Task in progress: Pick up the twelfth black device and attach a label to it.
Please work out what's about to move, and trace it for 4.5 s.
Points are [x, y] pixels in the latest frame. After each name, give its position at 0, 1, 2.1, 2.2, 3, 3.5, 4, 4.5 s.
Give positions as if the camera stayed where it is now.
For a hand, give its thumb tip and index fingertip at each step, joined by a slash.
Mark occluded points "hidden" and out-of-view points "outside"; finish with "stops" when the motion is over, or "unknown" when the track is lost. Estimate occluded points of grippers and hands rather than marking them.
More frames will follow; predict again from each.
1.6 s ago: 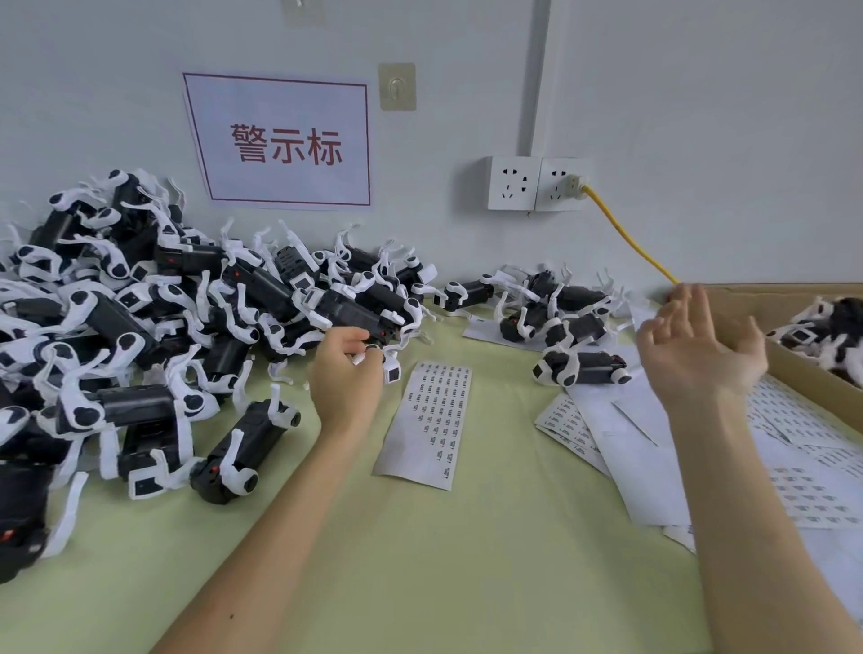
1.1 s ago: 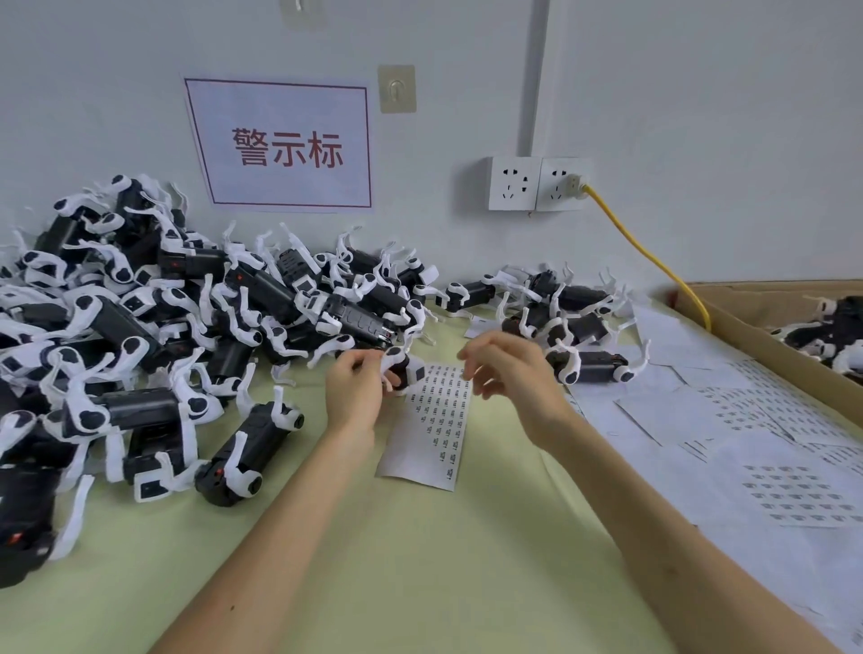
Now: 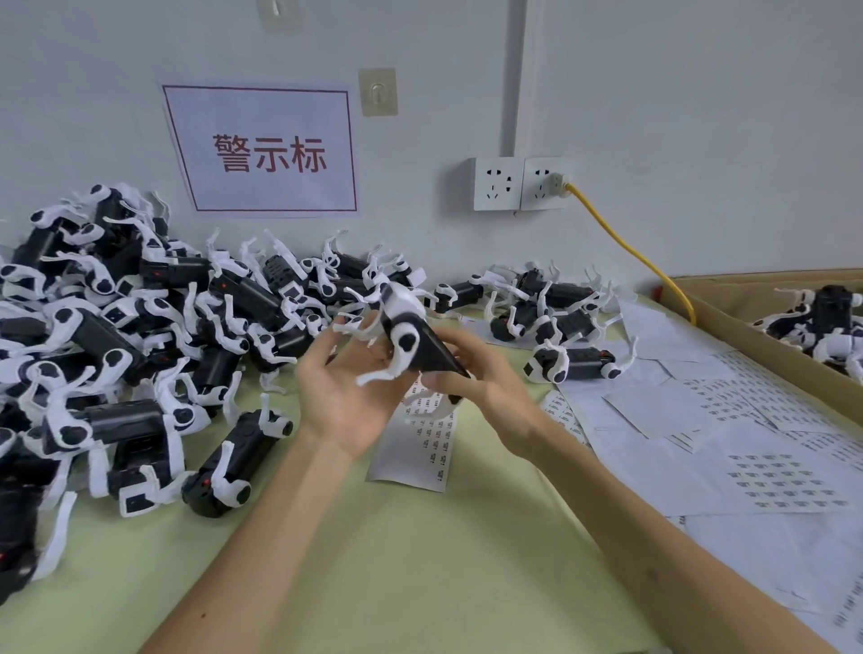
black robot dog toy with white legs: [422, 344] [447, 362] [409, 333] [412, 334] [438, 328] [446, 372] [375, 326] [363, 349]
left hand: [356, 317]/[403, 314] [429, 336]/[455, 342] [362, 315]/[408, 324] [361, 314]/[413, 324] [340, 306]/[416, 328] [435, 348]/[475, 385] [373, 317]/[398, 317] [382, 323]/[392, 330]
right hand: [426, 381]/[417, 336] [459, 335]/[442, 339] [444, 338]/[431, 326] [444, 339]/[431, 326] [474, 321]/[455, 319] [485, 326]/[450, 342] [449, 384]/[445, 355] [433, 412]/[437, 397]

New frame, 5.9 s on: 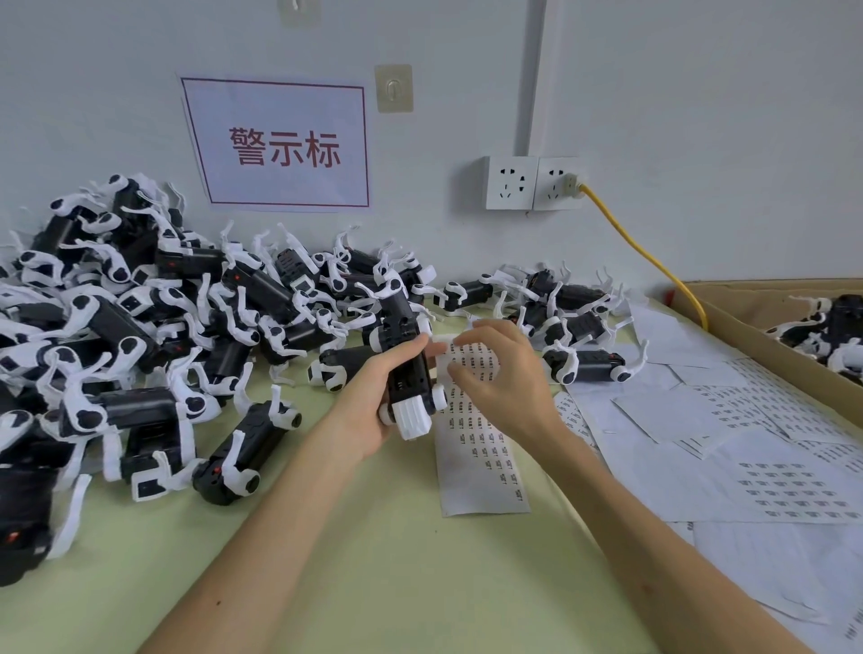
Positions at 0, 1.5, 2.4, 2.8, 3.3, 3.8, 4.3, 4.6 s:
black robot dog toy with white legs: [406, 371] [417, 371] [433, 380] [436, 385] [419, 373] [425, 377] stops
narrow white label sheet: [476, 432] [472, 455] [458, 441] [466, 448] [459, 452] [461, 458] stops
left hand: [431, 339]/[448, 350] [438, 342]/[459, 354] [467, 366]/[479, 352] [470, 374]/[475, 370] [441, 354]/[472, 346] [449, 359]/[481, 353] [451, 357]/[486, 357] [449, 362]/[489, 361]
right hand: [452, 364]/[454, 344] [463, 347]/[459, 336] [481, 340]/[464, 352] [487, 347]/[468, 356] [476, 338]/[468, 349] [485, 340]/[484, 355] stops

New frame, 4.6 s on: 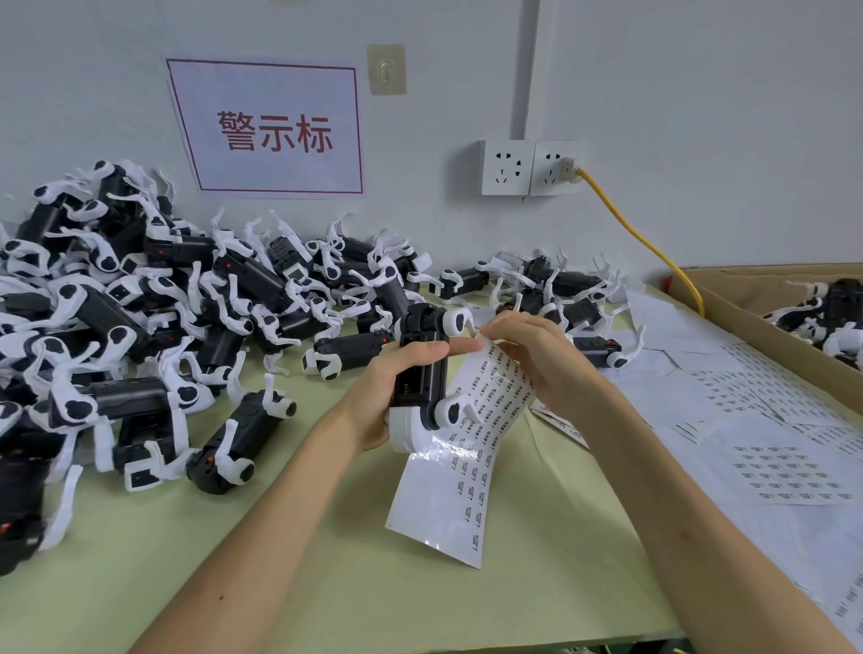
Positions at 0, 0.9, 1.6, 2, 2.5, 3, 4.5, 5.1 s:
black robot dog toy with white legs: [421, 367] [418, 363] [418, 366] [422, 365] [412, 356] [418, 361] [405, 355] [405, 355]
narrow white label sheet: [457, 450] [464, 429] [446, 429] [446, 428] [438, 425] stops
left hand: [444, 349]/[484, 347] [444, 343]/[471, 330] [441, 345]/[471, 326] [451, 349]/[468, 336] [441, 336]/[449, 340] [448, 339]/[461, 344] [426, 327]/[439, 335] [425, 325]/[440, 335]
right hand: [481, 332]/[482, 342] [482, 333]/[480, 313] [481, 325]/[478, 329] [513, 304]/[504, 301] [494, 342]/[472, 296] [469, 331]/[472, 305] [472, 330]/[463, 331] [460, 332]/[462, 338]

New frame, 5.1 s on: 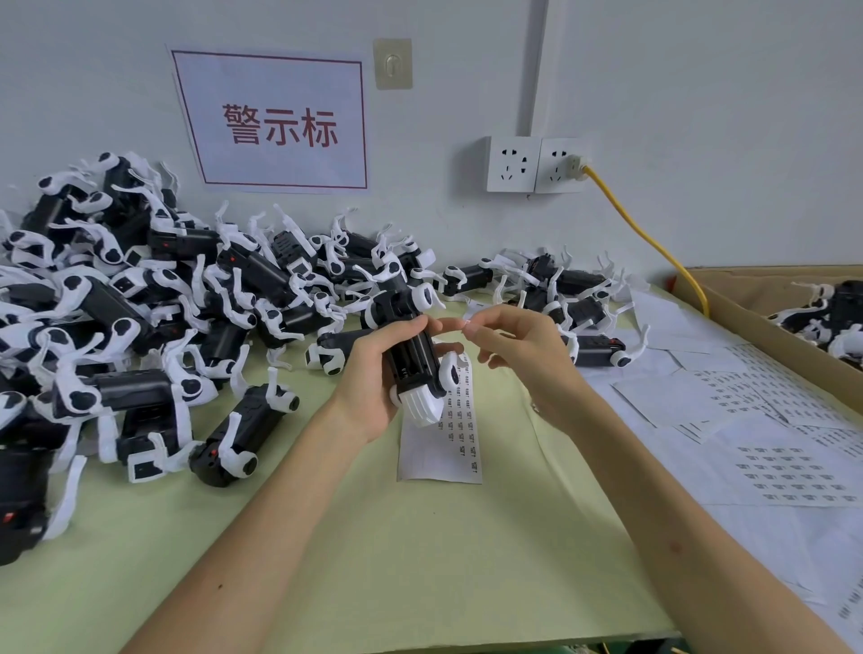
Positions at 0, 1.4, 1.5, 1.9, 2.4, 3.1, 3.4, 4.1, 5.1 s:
black robot dog toy with white legs: [410, 351] [427, 357] [428, 358] [428, 360] stops
left hand: [430, 320]/[444, 331] [421, 294]/[464, 329] [422, 295]/[463, 332] [422, 298]/[458, 332] [423, 303]/[444, 336] [431, 312]/[437, 350] [411, 297]/[467, 331] [410, 295]/[476, 323] [407, 294]/[476, 319]
right hand: [464, 328]/[467, 335] [447, 334]/[448, 344] [448, 334]/[449, 345] [446, 335]/[449, 345] [445, 337]/[449, 347] [439, 341]/[452, 354] [442, 331]/[454, 359] [436, 332]/[410, 331] [432, 340]/[421, 337]

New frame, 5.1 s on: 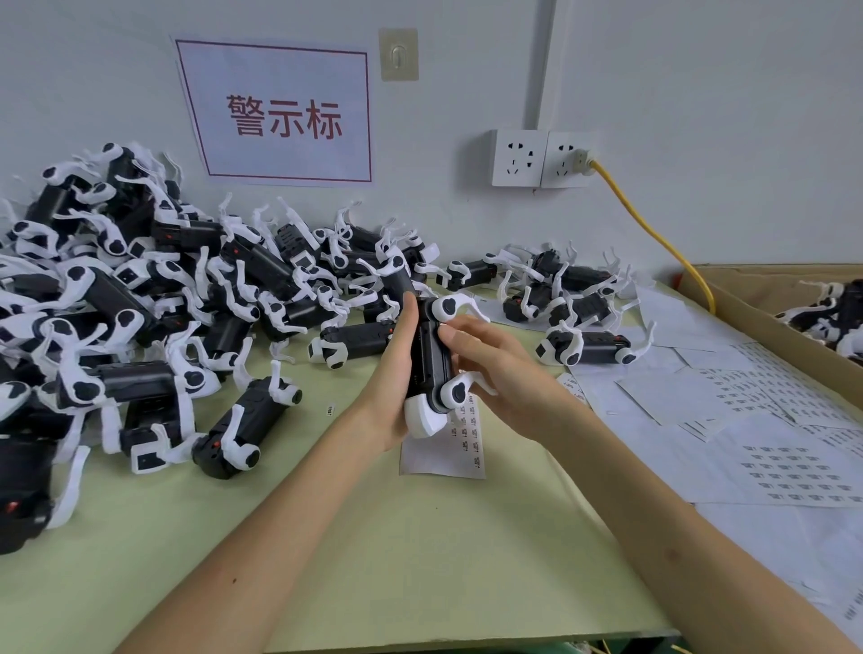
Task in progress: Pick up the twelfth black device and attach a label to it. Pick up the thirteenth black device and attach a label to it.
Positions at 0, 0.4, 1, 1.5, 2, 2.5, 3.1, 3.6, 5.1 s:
black robot dog toy with white legs: [429, 359] [420, 351] [424, 353] [427, 363] [432, 368] [451, 341] [451, 341] outside hidden
black robot dog toy with white legs: [356, 341] [356, 341] [356, 341] [356, 341] [356, 341] [356, 341] [356, 341] [371, 335] [413, 380]
left hand: [411, 288]/[481, 314] [399, 288]/[471, 314] [415, 292]/[457, 331] [423, 298]/[463, 343] [434, 304]/[477, 338] [438, 313]/[473, 353] [388, 311]/[421, 339] [366, 321]/[376, 310] [350, 310]/[362, 299]
right hand: [436, 334]/[424, 331] [434, 326]/[441, 308] [443, 328]/[460, 301] [446, 333]/[459, 319] [448, 334]/[444, 293] [485, 310]/[484, 310] [477, 349]/[474, 343] [714, 282]/[671, 256] [443, 398]/[417, 347]

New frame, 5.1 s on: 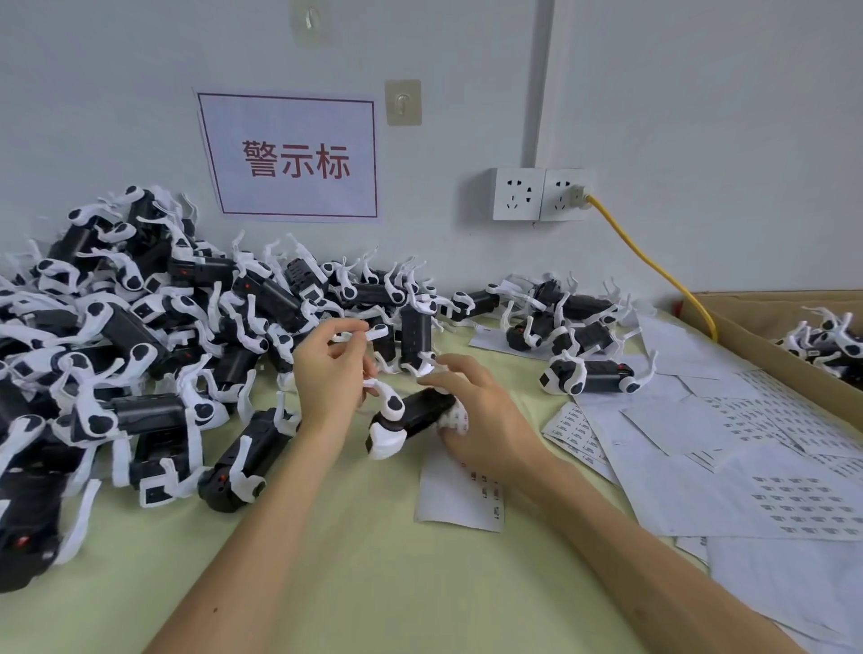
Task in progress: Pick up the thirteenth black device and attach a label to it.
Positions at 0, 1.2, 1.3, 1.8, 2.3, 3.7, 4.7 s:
black robot dog toy with white legs: [418, 411] [434, 328] [430, 329] [447, 348] [403, 343] [458, 371] [387, 359]
narrow white label sheet: [462, 464] [462, 464] [462, 464] [462, 464] [462, 464] [462, 464] [479, 457]
left hand: [357, 342]/[368, 331] [417, 336]/[447, 328] [410, 327]/[444, 323] [439, 336]/[465, 340] [398, 322]/[424, 331] [455, 356]/[486, 400] [399, 328]/[408, 353]
right hand: [448, 429]/[422, 378] [462, 349]/[469, 330] [458, 352]/[457, 326] [450, 364]/[441, 320] [427, 381]/[416, 335] [493, 326]/[485, 332] [458, 415]/[474, 369]

